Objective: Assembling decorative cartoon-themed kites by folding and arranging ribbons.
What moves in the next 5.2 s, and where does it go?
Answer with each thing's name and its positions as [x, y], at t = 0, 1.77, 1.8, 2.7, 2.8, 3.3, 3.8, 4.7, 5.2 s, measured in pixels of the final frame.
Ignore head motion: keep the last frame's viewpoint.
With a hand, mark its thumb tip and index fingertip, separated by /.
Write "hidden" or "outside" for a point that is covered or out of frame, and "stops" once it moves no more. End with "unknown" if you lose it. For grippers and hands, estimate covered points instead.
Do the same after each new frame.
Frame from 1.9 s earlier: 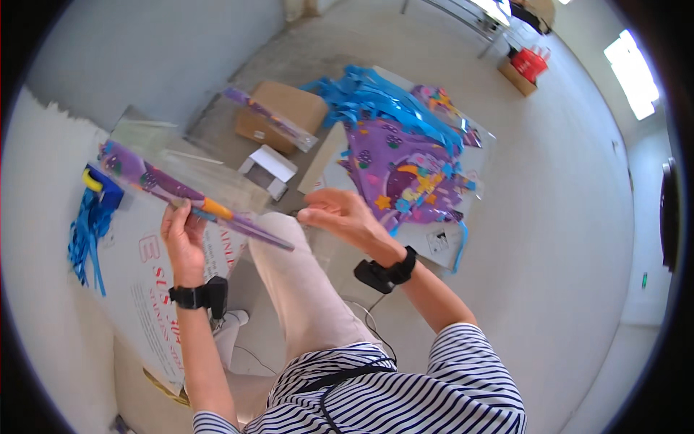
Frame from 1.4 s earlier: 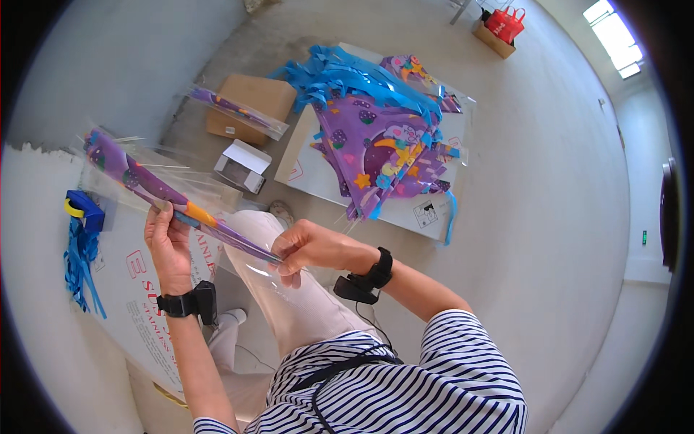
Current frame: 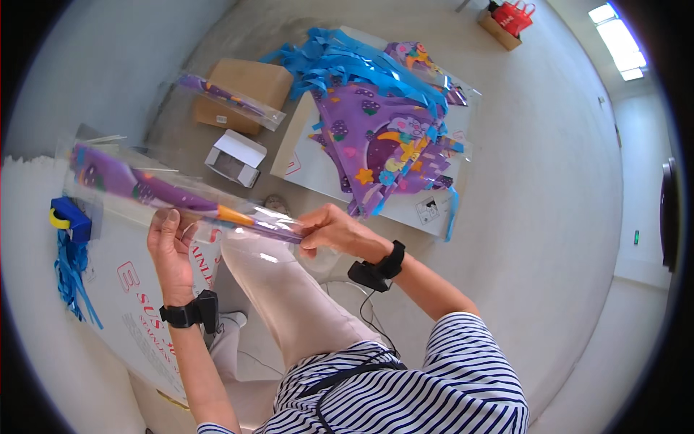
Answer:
rolled purple kite in clear sleeve: [184, 201] [244, 93] [243, 94] [242, 99] [258, 99] [356, 162] [321, 164] [281, 167] [277, 174]
rolled purple kite in clear sleeve: [230, 100] [230, 100] [230, 100] [235, 111] [248, 111] [335, 167] [305, 172] [254, 176] [250, 186]
left hand: [173, 216]/[172, 205] [223, 284]/[210, 281] [223, 284]/[210, 282] [223, 283]/[210, 280] [223, 280]/[210, 278] [206, 269]/[199, 269] [181, 253]/[177, 248] [279, 187]/[279, 180] [272, 185]/[271, 183]
right hand: [303, 245]/[299, 244] [286, 122]/[285, 119] [287, 122]/[286, 119] [280, 131]/[282, 131] [303, 136]/[304, 134] [400, 227]/[399, 227] [342, 237]/[334, 216] [347, 256]/[325, 227] [369, 193]/[368, 196]

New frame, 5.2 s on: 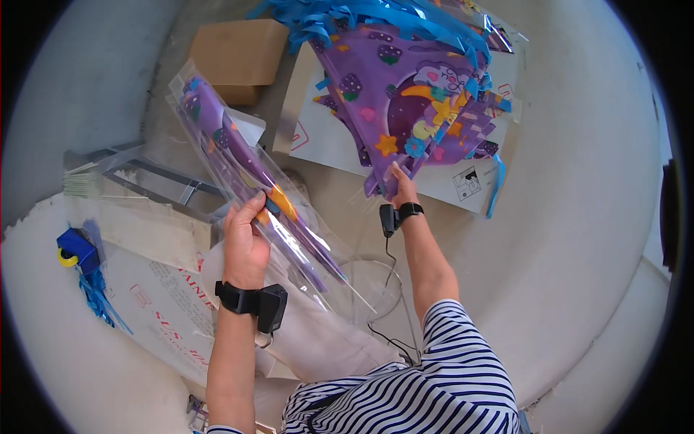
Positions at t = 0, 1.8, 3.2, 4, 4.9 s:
rolled purple kite in clear sleeve: [260, 176] [348, 153] [405, 153] stops
rolled purple kite in clear sleeve: [239, 184] [335, 162] [340, 154] stops
purple cartoon kite with blue ribbons: [399, 98] [382, 53] [382, 53] [372, 49] [399, 42]
left hand: [255, 193]/[256, 187] [240, 238]/[242, 225] [256, 237]/[258, 224] [242, 249]/[245, 238] [169, 403]/[178, 369]
right hand: [393, 162]/[393, 164] [420, 191]/[419, 187] [370, 175]/[373, 174] [376, 121]/[370, 128] [419, 77]/[435, 69]

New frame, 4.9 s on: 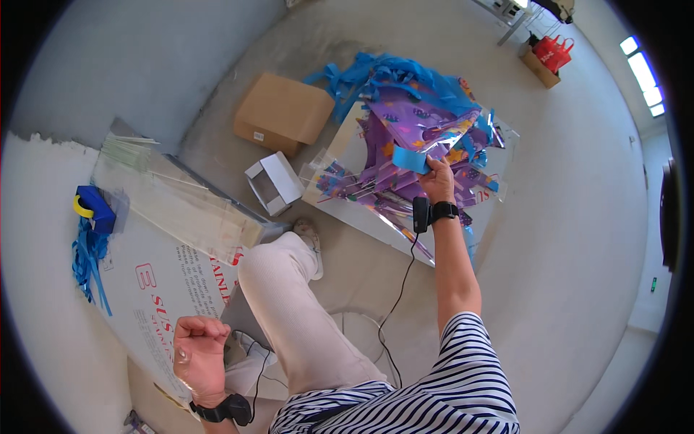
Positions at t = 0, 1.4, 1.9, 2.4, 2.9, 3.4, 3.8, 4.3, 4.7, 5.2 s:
purple cartoon kite with blue ribbons: [423, 130] [434, 204] [452, 196] [432, 168] [419, 152] [438, 188] [250, 293] [177, 318] [164, 290] [175, 250]
left hand: [182, 353]/[199, 328] [300, 247]/[299, 225] [349, 220]/[341, 210] [355, 213]/[342, 212] [327, 180]/[312, 174] [293, 212]/[291, 199] [144, 317]/[127, 317] [124, 336]/[110, 335] [115, 329]/[104, 329] [113, 335]/[104, 337]
right hand: [428, 156]/[440, 152] [387, 223]/[392, 210] [351, 245]/[351, 234] [412, 158]/[408, 167] [445, 199]/[444, 201] [455, 136]/[471, 120] [453, 101]/[481, 58] [423, 99]/[435, 69] [359, 121]/[364, 107] [315, 44]/[315, 54]

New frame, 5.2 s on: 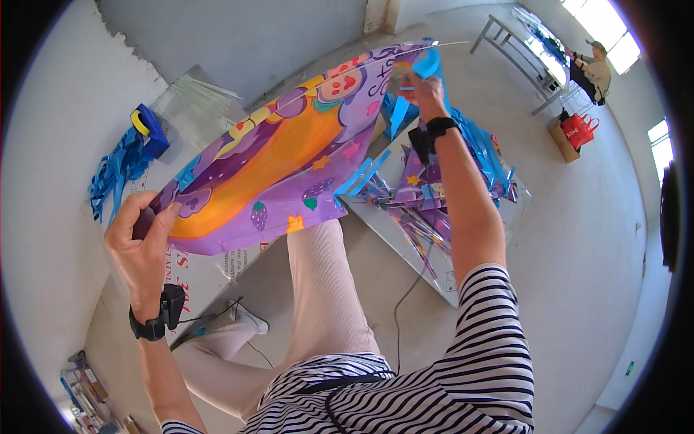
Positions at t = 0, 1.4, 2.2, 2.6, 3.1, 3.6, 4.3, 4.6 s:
purple cartoon kite with blue ribbons: [284, 157] [58, 290] [94, 287] [105, 293] [106, 298] [108, 301] [110, 310] [121, 306]
left hand: [171, 205]/[158, 203] [52, 327]/[56, 330] [85, 304]/[70, 295] [92, 300]/[86, 296] [93, 306]/[89, 303] [113, 327]/[102, 311] [114, 316]/[120, 312] [127, 321]/[130, 306]
right hand: [409, 71]/[405, 78] [42, 122]/[30, 106] [62, 195]/[54, 178] [70, 191]/[56, 167] [86, 153]/[75, 144] [61, 138]/[59, 135] unknown

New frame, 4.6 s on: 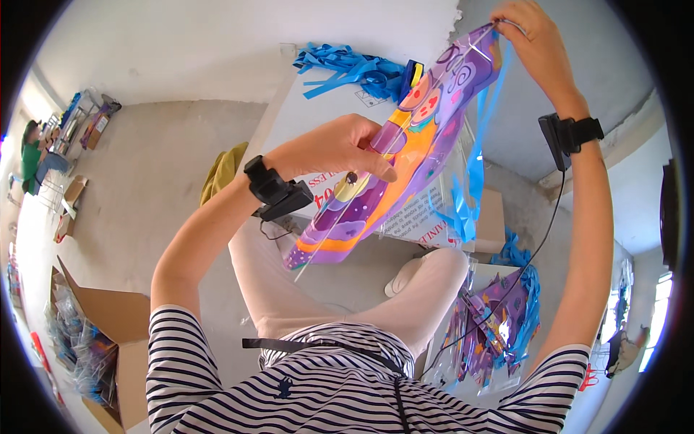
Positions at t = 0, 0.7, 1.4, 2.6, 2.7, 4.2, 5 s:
purple cartoon kite with blue ribbons: [390, 157] [370, 141] [293, 199] [375, 189] [379, 190] [372, 85] [397, 43]
left hand: [395, 172]/[390, 166] [348, 91]/[349, 87] [282, 186]/[284, 180] [334, 197]/[329, 193] [333, 200]/[328, 195] [322, 152]/[322, 145] [306, 145]/[304, 139]
right hand: [503, 29]/[496, 18] [460, 178]/[454, 204] [347, 205]/[332, 220] [426, 178]/[431, 182] [427, 177]/[432, 182] outside unknown

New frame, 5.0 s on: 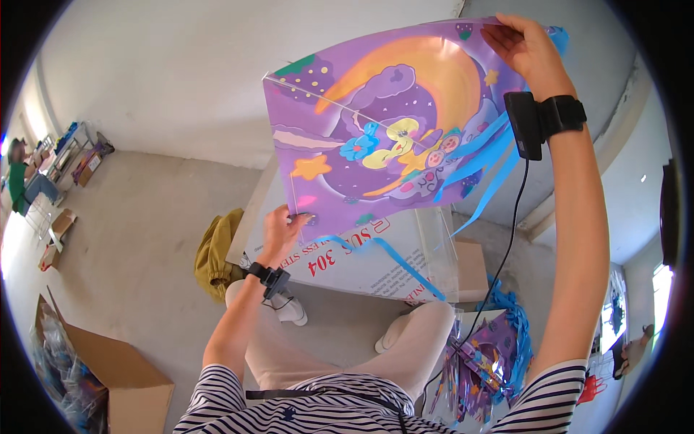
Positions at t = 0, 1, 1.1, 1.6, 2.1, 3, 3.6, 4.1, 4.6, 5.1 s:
purple cartoon kite with blue ribbons: [390, 125] [490, 153] [492, 151] [481, 144] [472, 142] [451, 136] [452, 143] [461, 139] [455, 156] [469, 158]
left hand: [306, 214]/[303, 208] [318, 121]/[304, 94] [311, 100]/[298, 82] [345, 90]/[338, 52] [336, 101]/[342, 93] [258, 91]/[264, 87] [185, 167]/[189, 173] [305, 24]/[308, 22] [185, 173]/[181, 172] [358, 177]/[360, 148]
right hand: [504, 17]/[501, 16] [584, 27]/[570, 12] [585, 24]/[571, 9] [574, 15]/[559, 2] [543, 26]/[527, 14] [526, 48]/[513, 38] [505, 37]/[491, 28] [480, 39]/[460, 32] [484, 27]/[467, 19] [500, 12]/[483, 2]

